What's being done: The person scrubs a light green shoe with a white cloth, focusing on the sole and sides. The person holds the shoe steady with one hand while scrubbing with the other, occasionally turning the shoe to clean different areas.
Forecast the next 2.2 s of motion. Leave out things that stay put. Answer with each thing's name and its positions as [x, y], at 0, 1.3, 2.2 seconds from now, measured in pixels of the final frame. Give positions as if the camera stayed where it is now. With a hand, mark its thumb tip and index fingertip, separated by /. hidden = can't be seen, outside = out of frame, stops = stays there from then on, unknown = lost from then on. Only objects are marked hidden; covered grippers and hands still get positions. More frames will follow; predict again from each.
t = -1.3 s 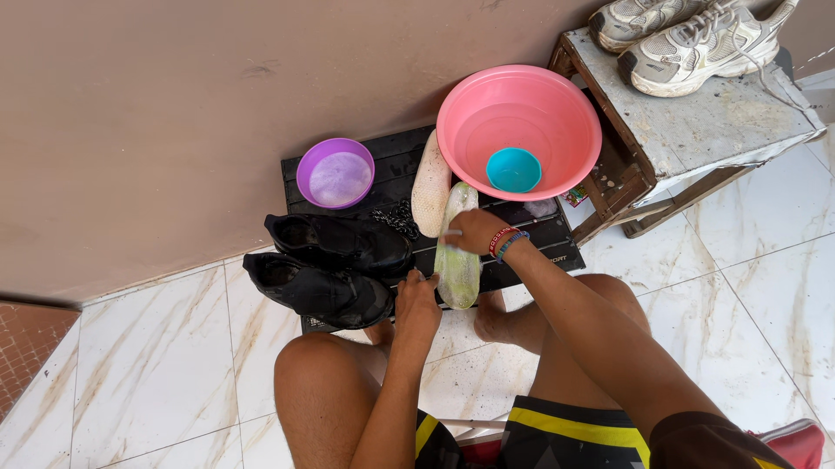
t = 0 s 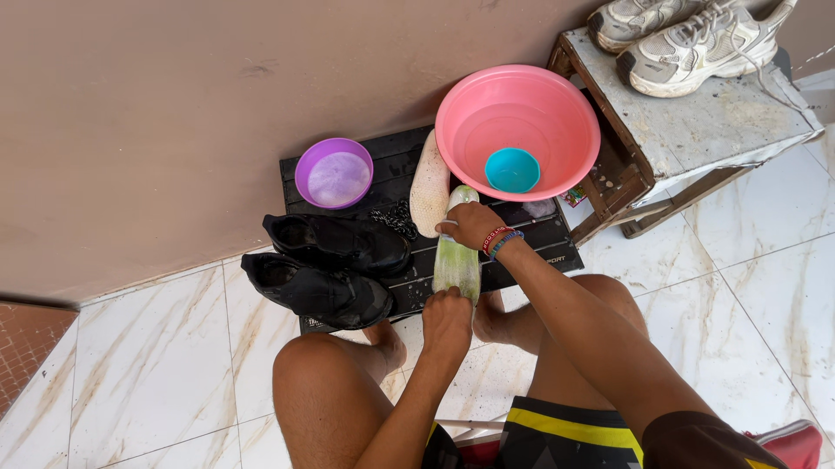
white scrubbing cloth: [447, 228] [454, 278] [446, 242]
right hand: [437, 225]/[451, 233] [439, 276]/[457, 280] [433, 249]/[442, 250]

